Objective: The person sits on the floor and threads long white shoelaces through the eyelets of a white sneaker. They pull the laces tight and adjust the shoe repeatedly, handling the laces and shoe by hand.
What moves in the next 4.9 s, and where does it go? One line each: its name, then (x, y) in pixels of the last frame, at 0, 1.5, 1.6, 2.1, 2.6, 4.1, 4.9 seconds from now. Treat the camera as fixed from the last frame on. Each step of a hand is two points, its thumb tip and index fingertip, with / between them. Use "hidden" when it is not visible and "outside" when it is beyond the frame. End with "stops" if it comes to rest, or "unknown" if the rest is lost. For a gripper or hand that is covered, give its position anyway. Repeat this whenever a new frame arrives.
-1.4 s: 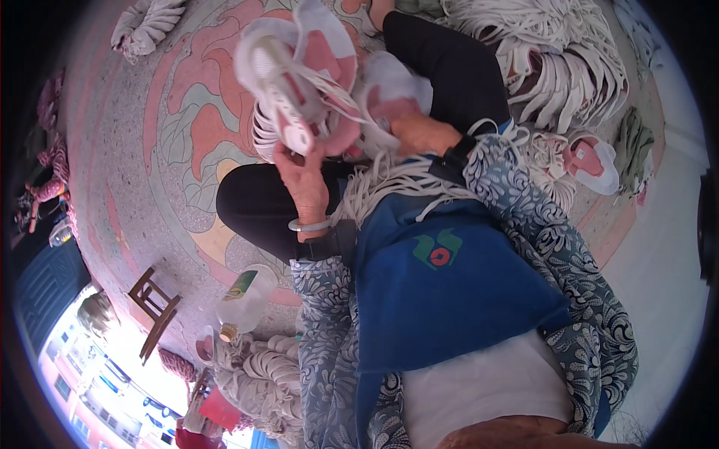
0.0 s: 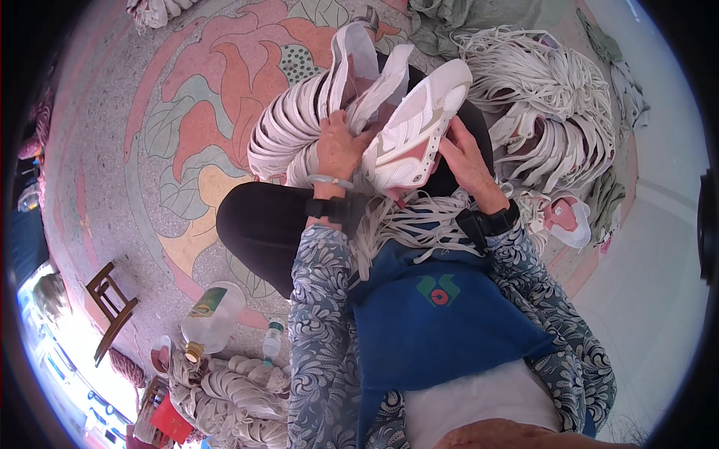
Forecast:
white and pink sneaker upper: (416, 129) (359, 162) (358, 158) (344, 128) (349, 131) (346, 110) (350, 117)
left hand: (366, 134)/(342, 115) (345, 219)/(340, 198) (350, 205)/(343, 185) (308, 156)/(300, 131) (380, 185)/(326, 143) (349, 137)/(342, 111) (373, 153)/(351, 130)
right hand: (435, 135)/(430, 114) (390, 196)/(403, 180) (383, 189)/(399, 177) (351, 160)/(366, 154) (379, 138)/(377, 125) (369, 137)/(372, 129) (389, 146)/(390, 138)

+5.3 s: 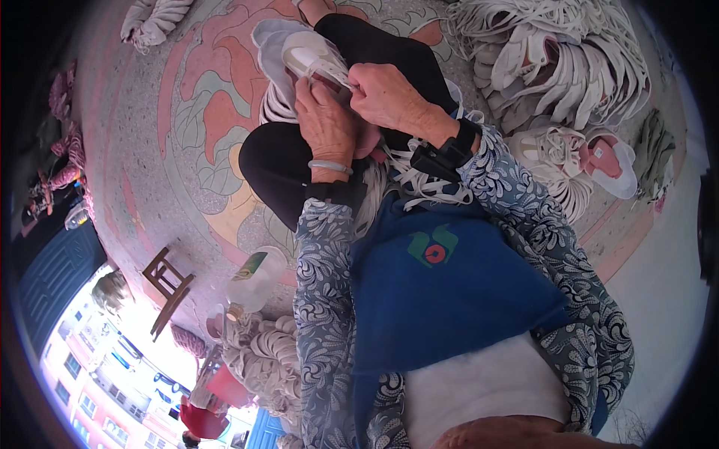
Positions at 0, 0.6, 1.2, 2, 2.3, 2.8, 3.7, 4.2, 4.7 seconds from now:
white and pink sneaker upper: (322, 76) (314, 83) (314, 85) (313, 96) (320, 99) (321, 98) (332, 92) stops
bundle of white shoelaces: (413, 182) (413, 182) (413, 182) (413, 182) (413, 182) (413, 182) (437, 167) (445, 164) (467, 183)
long white shoelace: hidden hidden hidden hidden hidden hidden hidden (445, 122) (505, 84)
left hand: (343, 99)/(319, 82) (357, 124)/(361, 120) (335, 110)/(339, 103) (316, 136)/(339, 118) (321, 135)/(345, 119) (330, 134)/(361, 127) (380, 151)/(384, 147) (386, 143)/(387, 138) (461, 124)/(453, 89)
right hand: (357, 91)/(358, 87) (359, 97)/(354, 80) (360, 103)/(356, 87) (333, 101)/(335, 62) (335, 102)/(345, 65) (337, 96)/(347, 55) (458, 130)/(452, 120) (458, 120)/(455, 114) (563, 45)/(546, 35)

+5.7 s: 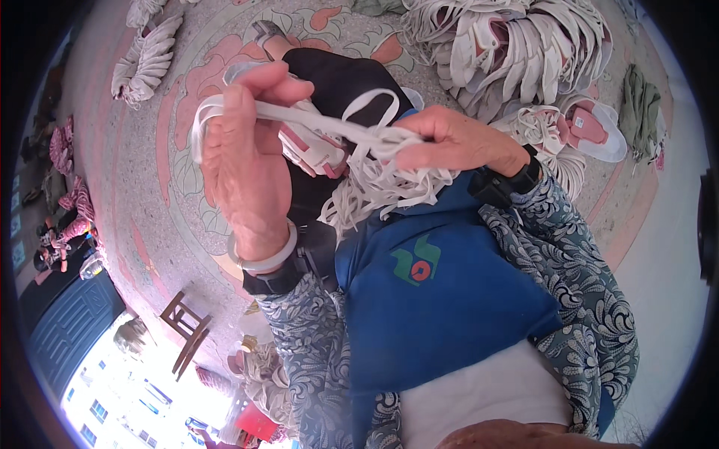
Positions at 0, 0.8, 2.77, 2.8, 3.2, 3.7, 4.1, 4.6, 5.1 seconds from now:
bundle of white shoelaces: (388, 171) (405, 165) (369, 199) (376, 193) (382, 181) (390, 161) (386, 168) (391, 185) (391, 185)
long white shoelace: (275, 112) (264, 206) (318, 214) (318, 216) (240, 247) (264, 270) (270, 252) (294, 193) (305, 175)
left hand: (218, 95)/(279, 72) (181, 229)/(207, 225) (250, 196)/(289, 190) (240, 198)/(279, 195) (142, 320)/(150, 322) (163, 392)/(160, 388) (169, 398)/(159, 395) (382, 187)/(384, 169) (224, 309)/(229, 318)
right hand: (398, 162)/(385, 155) (434, 148)/(429, 144) (372, 184)/(348, 159) (379, 188)/(358, 167) (402, 155)/(389, 149) (399, 143)/(386, 132) (393, 164)/(386, 144) (343, 175)/(343, 184) outside/(425, 1)

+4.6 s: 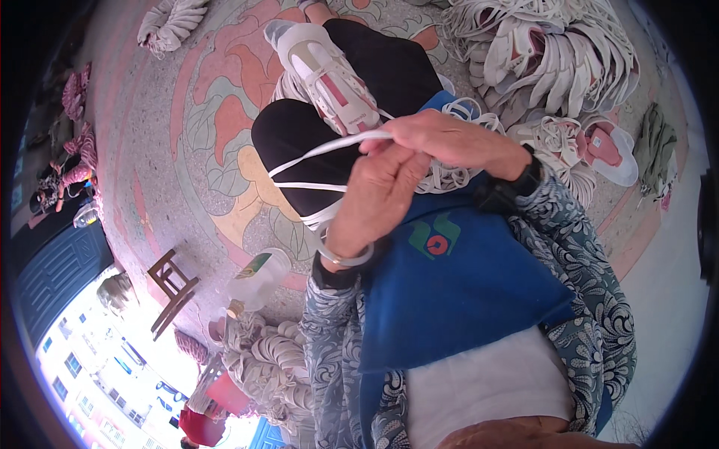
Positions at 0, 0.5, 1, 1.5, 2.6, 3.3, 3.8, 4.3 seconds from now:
long white shoelace: (331, 146) (345, 131) (321, 166) (350, 152) (330, 155) (321, 164) (324, 160) (322, 153)
left hand: (421, 157)/(425, 142) (222, 263)/(226, 272) (266, 137)/(268, 127) (303, 76)/(302, 84) (267, 100)/(278, 106) (321, 210)/(327, 206) (285, 133)/(278, 130) (294, 92)/(294, 91)
right hand: (387, 137)/(381, 147) outside/(486, 1) (351, 80)/(369, 60) (352, 85)/(362, 76) (408, 120)/(396, 118) (386, 61)/(377, 59) (340, 67)/(340, 67) (332, 75)/(329, 69)

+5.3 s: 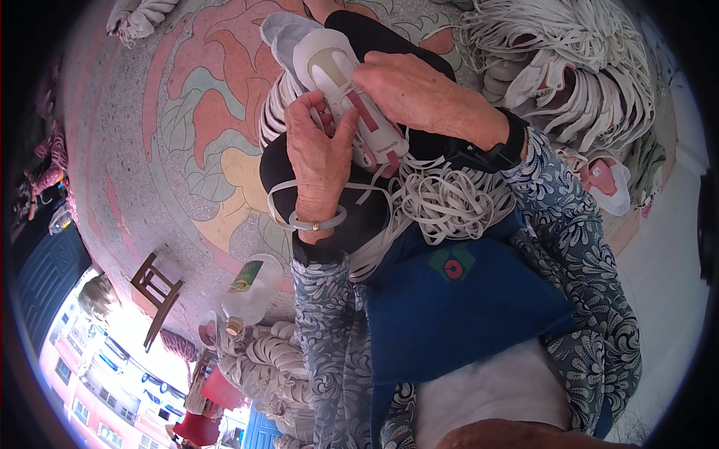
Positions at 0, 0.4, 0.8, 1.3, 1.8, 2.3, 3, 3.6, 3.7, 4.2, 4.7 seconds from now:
white and pink sneaker upper: (354, 103) (351, 103) (349, 104) (341, 96) (349, 89) (350, 80) (347, 110) (336, 92) stops
long white shoelace: (359, 189) (360, 186) (363, 186) (366, 184) (285, 189) (353, 186) (342, 180) (367, 189) (368, 186) (295, 204) (342, 211)
left hand: (355, 114)/(320, 99) (354, 114)/(322, 98) (341, 111)/(319, 101) (340, 105)/(333, 93) (337, 91)/(335, 84) (349, 80)/(343, 70) (326, 121)/(321, 111) (322, 133)/(340, 126) (326, 133)/(343, 126) (367, 135)/(377, 119) (270, 170)/(298, 165)
right hand: (372, 95)/(372, 88) (362, 89)/(363, 83) (360, 84)/(355, 77) (351, 83)/(345, 68) (356, 75)/(354, 68) (362, 66)/(361, 60) (371, 142)/(364, 143) (353, 137)/(331, 130) (354, 136)/(334, 127) (366, 115)/(360, 108) (389, 95)/(377, 81)

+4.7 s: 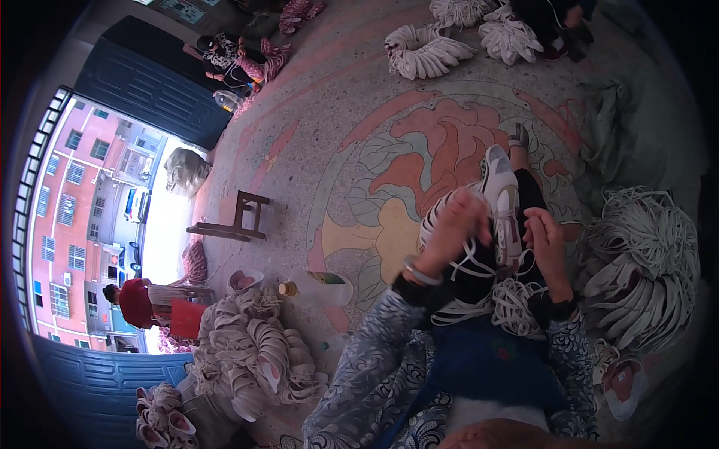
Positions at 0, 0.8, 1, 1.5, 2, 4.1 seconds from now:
white and pink sneaker upper: (504, 216) (495, 214) (505, 210) (507, 216) (518, 221) (518, 221)
long white shoelace: (472, 258) (314, 233) (315, 221) (344, 208) (485, 223) (481, 215)
left hand: (476, 202)/(484, 211) (131, 251)/(135, 249) (150, 234)/(153, 231) (173, 207)/(177, 202) (495, 247)/(499, 247) (397, 214)/(403, 209)
right hand: (528, 224)/(526, 214) (508, 248)/(511, 229) (518, 241)/(521, 231) (525, 241)/(530, 224) (509, 257)/(509, 244) (576, 232)/(571, 223)

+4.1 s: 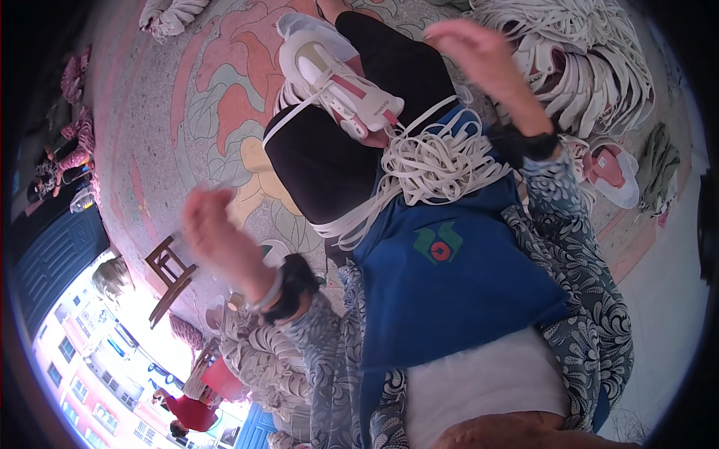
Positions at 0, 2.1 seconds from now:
left hand: (209, 200)/(211, 188) (288, 133)/(288, 120)
right hand: (444, 40)/(429, 33) (407, 63)/(398, 44)

